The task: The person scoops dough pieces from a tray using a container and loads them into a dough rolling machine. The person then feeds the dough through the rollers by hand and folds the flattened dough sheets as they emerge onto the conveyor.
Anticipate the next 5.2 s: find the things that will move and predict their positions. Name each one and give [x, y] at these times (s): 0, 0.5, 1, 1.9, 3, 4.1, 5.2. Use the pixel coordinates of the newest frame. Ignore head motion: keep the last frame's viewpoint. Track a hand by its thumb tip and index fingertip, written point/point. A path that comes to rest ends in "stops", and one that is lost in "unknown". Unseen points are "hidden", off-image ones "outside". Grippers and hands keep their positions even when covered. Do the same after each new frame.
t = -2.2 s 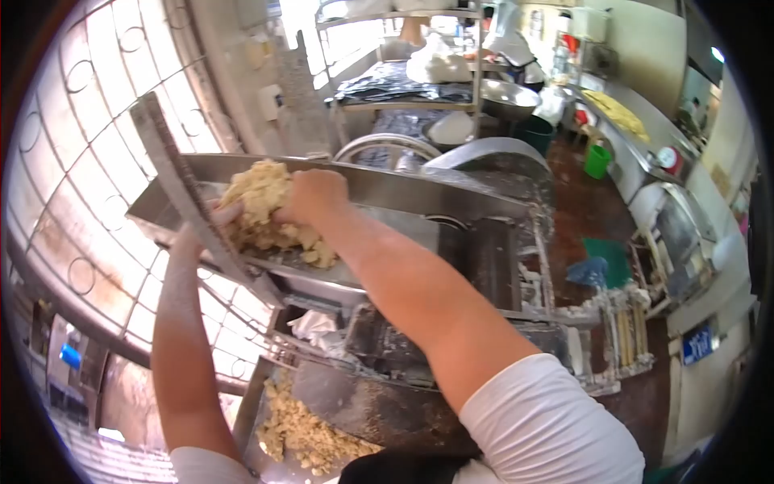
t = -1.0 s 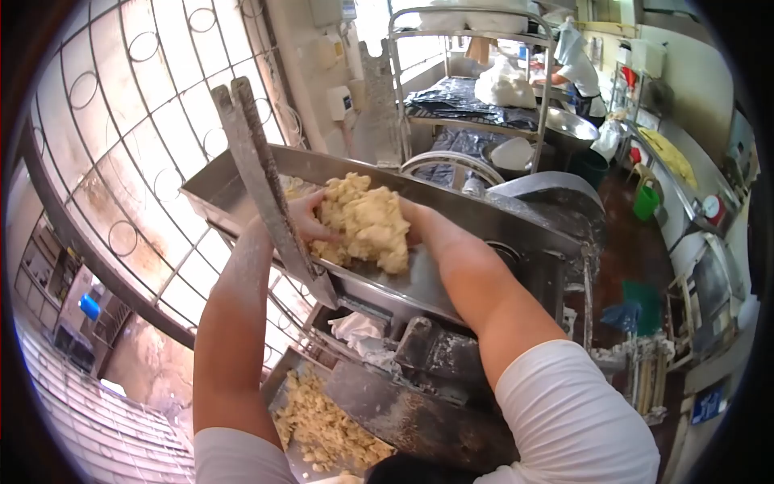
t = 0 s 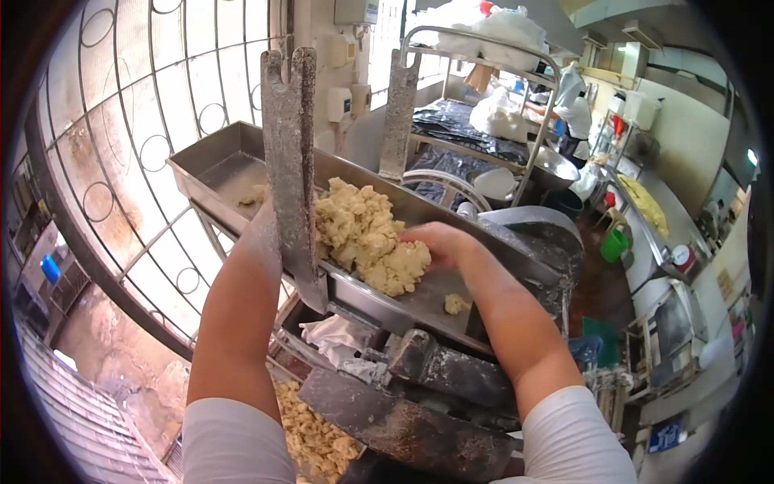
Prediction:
left hand: [324, 190]/[310, 186] [345, 226]/[348, 207] [319, 173]/[322, 172] unknown
right hand: [398, 229]/[393, 244] [364, 213]/[365, 203] [369, 200]/[374, 200] unknown

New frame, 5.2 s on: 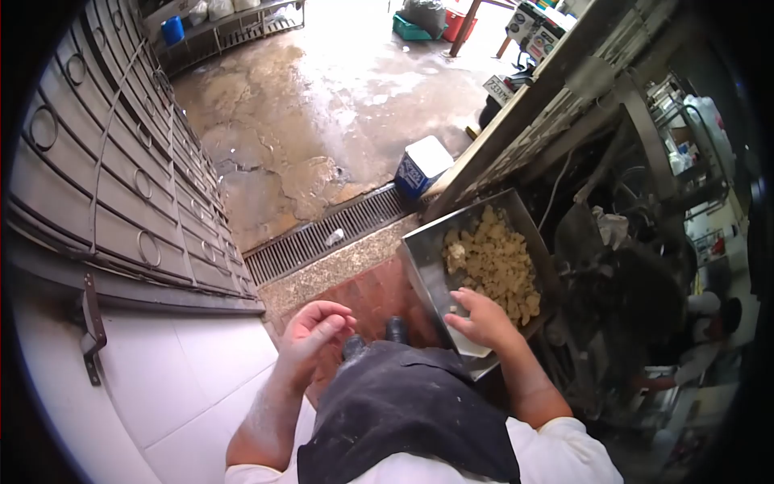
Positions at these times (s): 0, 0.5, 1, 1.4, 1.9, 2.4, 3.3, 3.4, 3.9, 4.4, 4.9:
small dough lump: hidden hidden hidden hidden hidden [671, 254] [671, 254] [671, 254] [671, 254] [665, 244] [672, 233]
left hand: [337, 316]/[344, 310] [411, 375]/[409, 345] [533, 455]/[542, 437] [576, 458]/[581, 444] [613, 408]/[614, 401] [653, 376]/[651, 366] [695, 346]/[695, 331] [709, 323]/[707, 310] [702, 163]/[687, 148] [676, 169]/[671, 172] [671, 171]/[665, 166]
right hand: [450, 315]/[457, 289] [461, 369]/[473, 336] [540, 449]/[550, 433] [558, 472]/[561, 465] [614, 427]/[613, 423] [629, 382]/[627, 378] [648, 354]/[647, 347] [650, 349]/[649, 344] [696, 304]/[696, 298] [668, 248]/[665, 247] [675, 235]/[674, 233]

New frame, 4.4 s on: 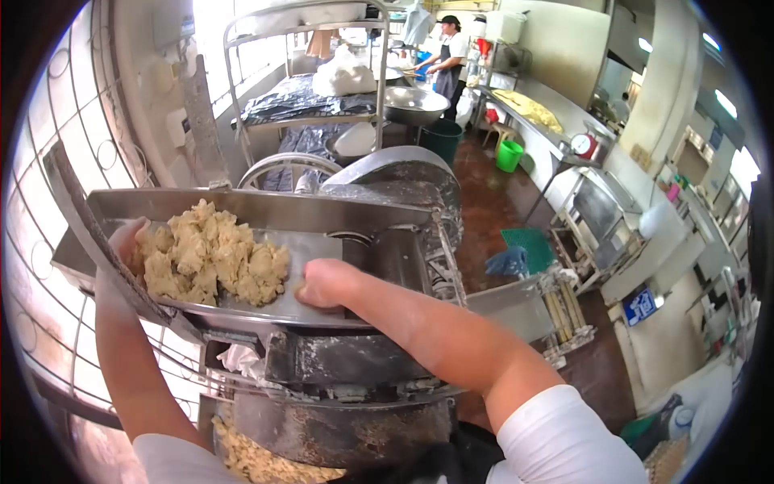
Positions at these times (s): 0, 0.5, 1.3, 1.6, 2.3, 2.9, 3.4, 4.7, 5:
small dough lump: [299, 290] [283, 264] hidden hidden hidden hidden hidden hidden hidden
left hand: [151, 219]/[164, 224] [158, 229]/[162, 225] [95, 261]/[86, 246] [256, 477]/[260, 475] outside outside outside [243, 472]/[230, 467] outside/[291, 483]
right hand: [306, 292]/[313, 284] [281, 269]/[301, 239] [294, 267]/[303, 232] [448, 279]/[439, 253] [497, 421]/[498, 423] [473, 457]/[475, 459] outside outside outside

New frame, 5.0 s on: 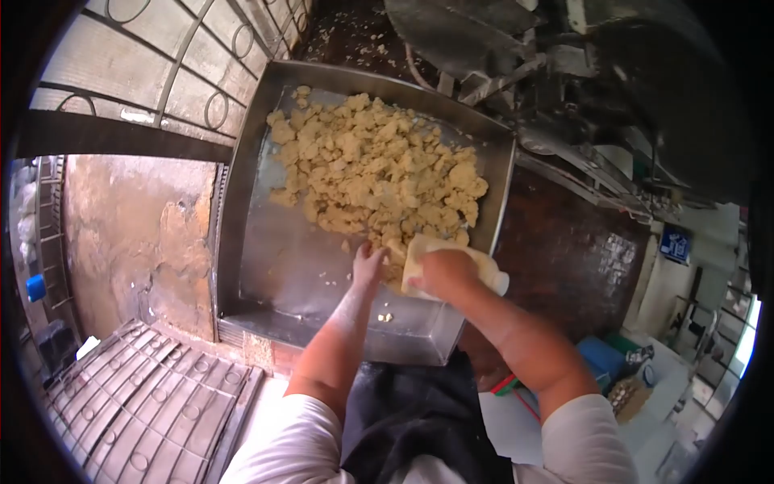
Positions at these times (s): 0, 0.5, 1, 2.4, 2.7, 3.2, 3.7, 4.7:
white plastic scoop container: [453, 267] [409, 275] [425, 262] [671, 429] hidden hidden hidden hidden
batch of crumbly dough pieces: [389, 236] [398, 219] [411, 225] [672, 355] hidden hidden hidden hidden
left hand: [383, 244]/[370, 239] [381, 143]/[366, 131] [401, 233]/[385, 224] unknown
right hand: [413, 280]/[430, 271] [412, 266]/[429, 274] [404, 258]/[429, 268] unknown

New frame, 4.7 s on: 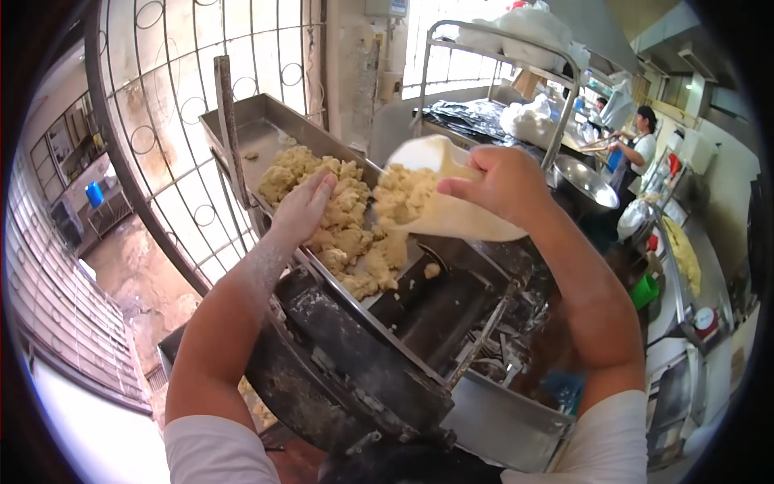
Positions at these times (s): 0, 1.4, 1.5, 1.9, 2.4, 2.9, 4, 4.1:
clump of yellow dough: [308, 194] [328, 204] [332, 210] [333, 213] [329, 208] [330, 199] [331, 202] [335, 206]
white plastic scoop container: [447, 196] [572, 251] [604, 305] [549, 425] [492, 396] stops
batch of crumbly dough pieces: [389, 215] [376, 265] stops
left hand: [332, 182]/[325, 171] [339, 189]/[330, 155] [341, 195]/[333, 155] [345, 190]/[322, 157] [337, 195]/[311, 148] [334, 198]/[333, 157] [320, 149]/[305, 146] [326, 149]/[313, 140]
right hand: [442, 189]/[487, 183] [575, 248]/[596, 252] [606, 317]/[619, 329] [547, 429]/[551, 438] [563, 346]/[564, 350] [355, 209]/[354, 156] [360, 198]/[376, 177] [372, 198]/[392, 178]

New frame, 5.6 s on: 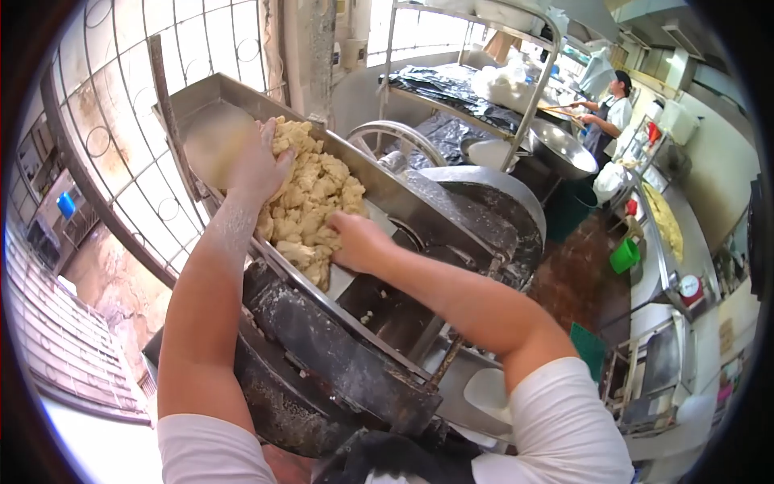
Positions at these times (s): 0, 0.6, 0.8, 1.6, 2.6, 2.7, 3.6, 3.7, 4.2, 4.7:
clump of yellow dough: [305, 200] [302, 199] [295, 197] [288, 195] [294, 198] stops
white plastic scoop container: [489, 394] [489, 394] [489, 394] [489, 394] [489, 394] [489, 394] [500, 398] [498, 400] [562, 343] [290, 309]
left hand: [289, 147]/[269, 117] [279, 137]/[259, 125] [258, 128]/[265, 130] [242, 138]/[240, 130] [96, 300]/[78, 263] [91, 296]/[88, 277] [251, 416]/[247, 416] [269, 424]/[264, 421] [276, 435]/[275, 439] [237, 436]/[239, 442]
right hand: [336, 254]/[333, 226] [352, 237]/[346, 232] [351, 239]/[351, 235] [445, 271]/[440, 246] [607, 480]/outside [600, 468]/[607, 454] [527, 405]/[530, 398] [522, 407]/[523, 402] [594, 357]/[598, 347] [315, 283]/[353, 179]

